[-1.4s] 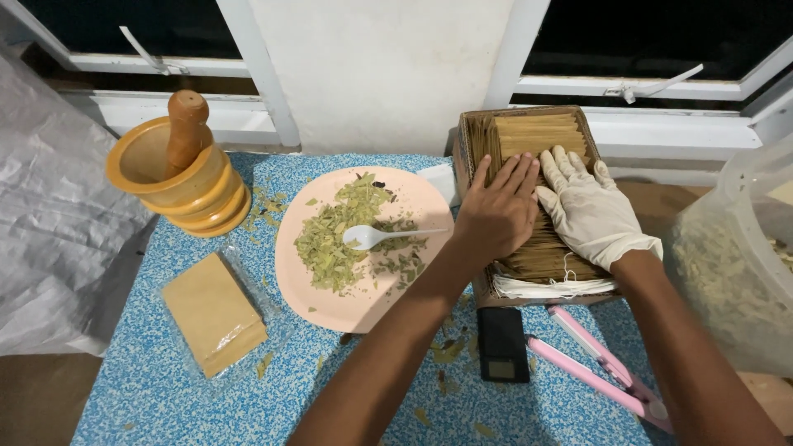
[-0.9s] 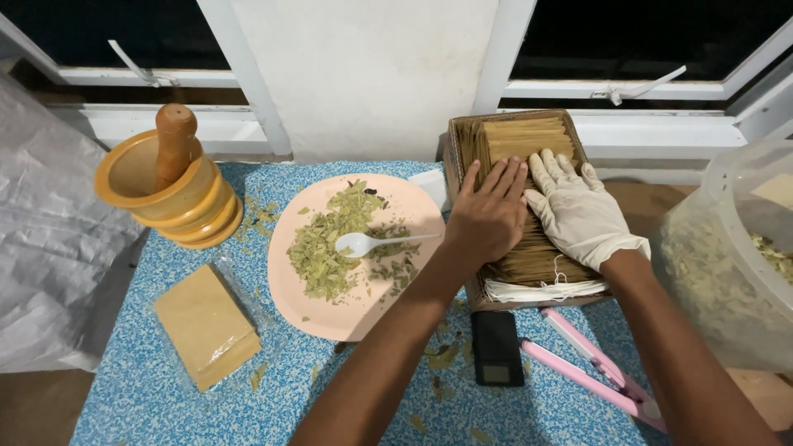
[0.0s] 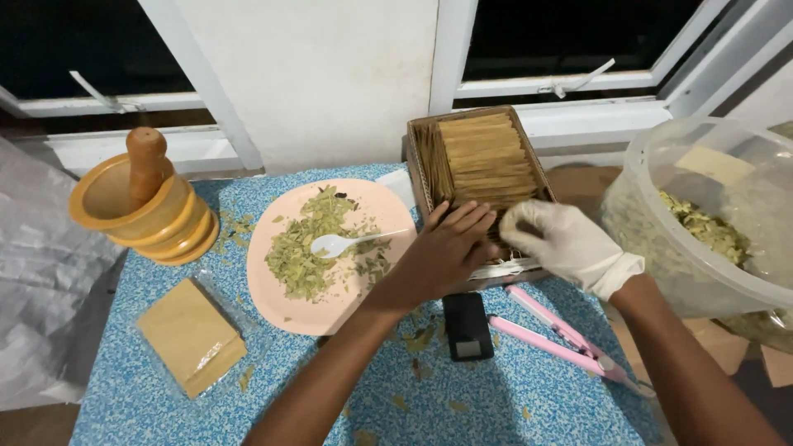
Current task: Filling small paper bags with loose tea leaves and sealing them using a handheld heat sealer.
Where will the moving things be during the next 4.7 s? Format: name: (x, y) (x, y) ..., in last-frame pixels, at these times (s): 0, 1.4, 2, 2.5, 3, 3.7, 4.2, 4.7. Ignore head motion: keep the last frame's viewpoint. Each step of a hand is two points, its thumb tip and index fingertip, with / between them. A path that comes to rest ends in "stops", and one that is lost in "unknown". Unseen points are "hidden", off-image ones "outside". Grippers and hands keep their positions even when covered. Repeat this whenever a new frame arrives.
small white tea bag: hidden hidden (493, 242) (441, 226) (367, 286) (367, 311) (365, 311) (374, 306)
left hand: (497, 246)/(499, 212) (493, 248)/(500, 232) (493, 246)/(484, 246) (437, 247)/(430, 242) (358, 282)/(355, 277) (363, 297)/(360, 302) (364, 298)/(360, 296) (365, 301)/(357, 305)
right hand: (497, 233)/(505, 233) (503, 231)/(502, 229) (488, 220)/(489, 205) (442, 242)/(448, 185) (373, 291)/(379, 244) (372, 315)/(377, 320) (375, 310)/(373, 303) (367, 308)/(369, 292)

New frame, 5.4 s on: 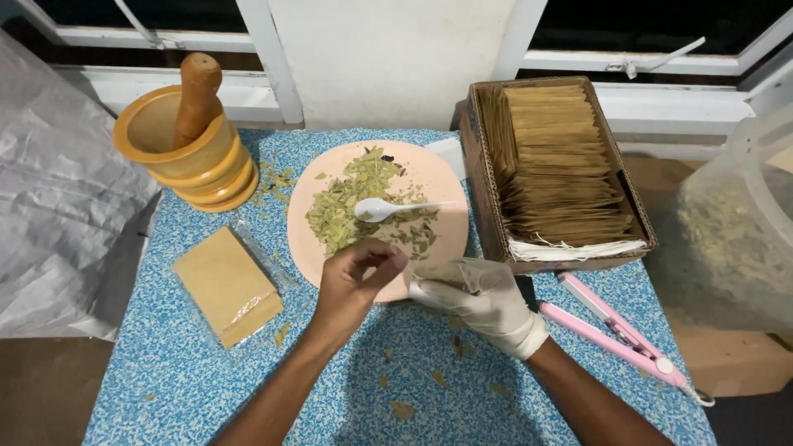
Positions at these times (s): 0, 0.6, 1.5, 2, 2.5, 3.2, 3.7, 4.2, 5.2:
left hand: (407, 261)/(403, 260) (397, 258)/(395, 246) (420, 271)/(419, 253) (421, 277)/(420, 261) (424, 281)/(419, 273) (431, 285)/(406, 231) (428, 288)/(419, 255) (419, 278)/(416, 266) (410, 274)/(409, 259)
right hand: (417, 287)/(418, 271) (428, 272)/(431, 260) (429, 269)/(428, 261) (426, 269)/(428, 261) (428, 272)/(434, 257) (428, 277)/(432, 260) (422, 280)/(427, 262) (424, 278)/(425, 251) (518, 337)/(529, 294)

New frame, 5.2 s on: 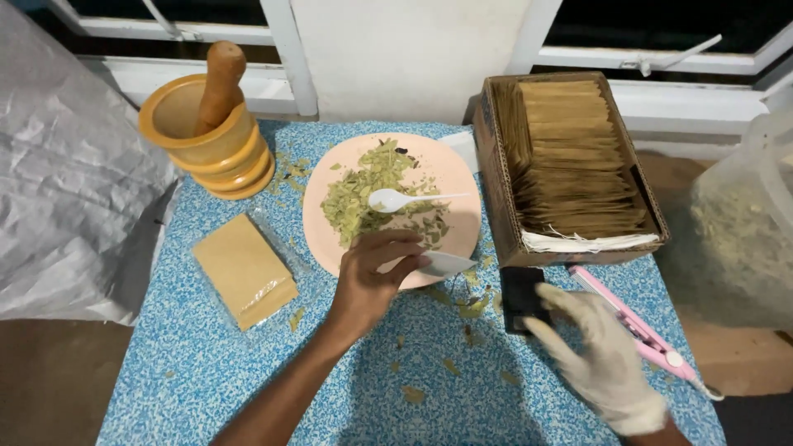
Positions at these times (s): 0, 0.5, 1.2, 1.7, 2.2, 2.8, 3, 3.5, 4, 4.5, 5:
small white tea bag: (445, 264) (438, 266) (436, 266) (433, 265) (440, 273) (434, 288) stops
pink handheld heat sealer: (632, 325) (618, 329) (521, 282) (482, 270) stops
left hand: (425, 263)/(424, 248) (417, 267)/(416, 253) (412, 270)/(414, 256) (417, 264)/(414, 260) (420, 272)/(422, 267) stops
right hand: (530, 328)/(541, 286) (579, 334)/(605, 293) (467, 306)/(468, 238) (444, 292)/(463, 251) (445, 295)/(470, 267) (452, 294)/(476, 279) (452, 294)/(477, 279) (451, 290)/(478, 282) (448, 286)/(478, 285) (450, 284)/(481, 285) (454, 287)/(484, 289)

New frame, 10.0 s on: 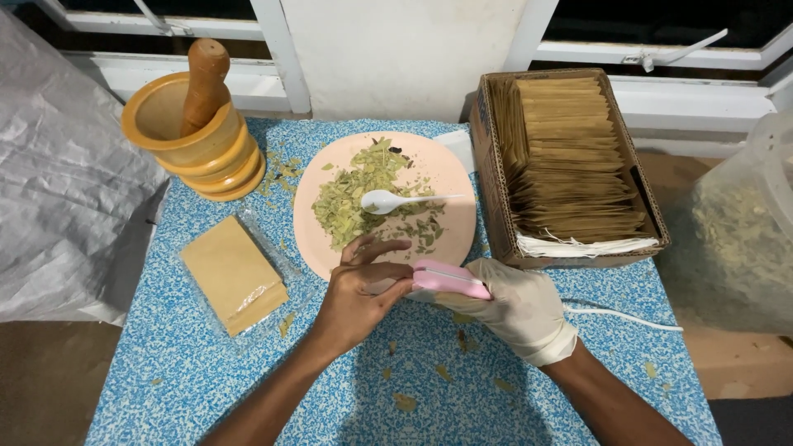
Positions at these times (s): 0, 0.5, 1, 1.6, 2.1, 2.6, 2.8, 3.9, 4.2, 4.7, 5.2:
small white tea bag: (424, 296) (424, 297) (424, 296) (423, 297) (423, 297) (424, 296) (424, 296) (424, 297) (424, 296) (428, 280) (419, 269)
pink handheld heat sealer: (473, 286) (473, 285) (474, 287) (474, 286) (474, 286) (475, 286) (474, 286) (475, 286) (475, 287) (517, 302) (608, 325)
left hand: (413, 280)/(411, 274) (414, 279)/(410, 274) (413, 279)/(409, 273) (414, 281)/(410, 276) (413, 280)/(410, 274) (413, 279)/(409, 273) (414, 279)/(410, 273) (415, 280)/(411, 275) (413, 277)/(410, 275) (411, 282)/(407, 273) (402, 274)/(398, 262)
right hand: (439, 291)/(469, 294) (444, 291)/(472, 293) (443, 291)/(475, 293) (439, 292)/(471, 292) (443, 291)/(474, 293) (447, 292)/(477, 293) (445, 293)/(476, 291) (448, 291)/(476, 289) (446, 292)/(475, 289) (476, 320)/(503, 290) (579, 345)/(598, 292)

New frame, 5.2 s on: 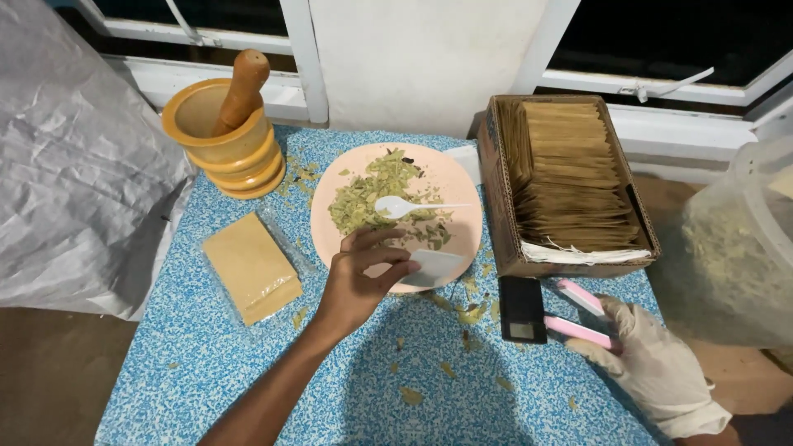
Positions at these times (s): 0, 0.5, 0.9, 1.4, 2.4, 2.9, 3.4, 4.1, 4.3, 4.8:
small white tea bag: (431, 268) (423, 261) (423, 260) (427, 264) (427, 260) (417, 268) (415, 273) (364, 212) (355, 217) (348, 215)
left hand: (414, 271)/(412, 260) (405, 264)/(402, 256) (403, 263)/(400, 251) (407, 266)/(404, 255) (417, 272)/(400, 224) (417, 274)/(415, 272) (418, 275)/(416, 274) (370, 215)/(367, 213) (356, 221)/(358, 221) (351, 218)/(350, 220)
right hand: (576, 348)/(595, 300) (570, 337)/(599, 289) (562, 340)/(587, 277) (558, 351)/(576, 281) (418, 269)/(413, 257) (416, 267)/(423, 268) (401, 267)/(406, 270) (333, 307)/(338, 323) (300, 318)/(302, 322) (288, 311)/(287, 316)

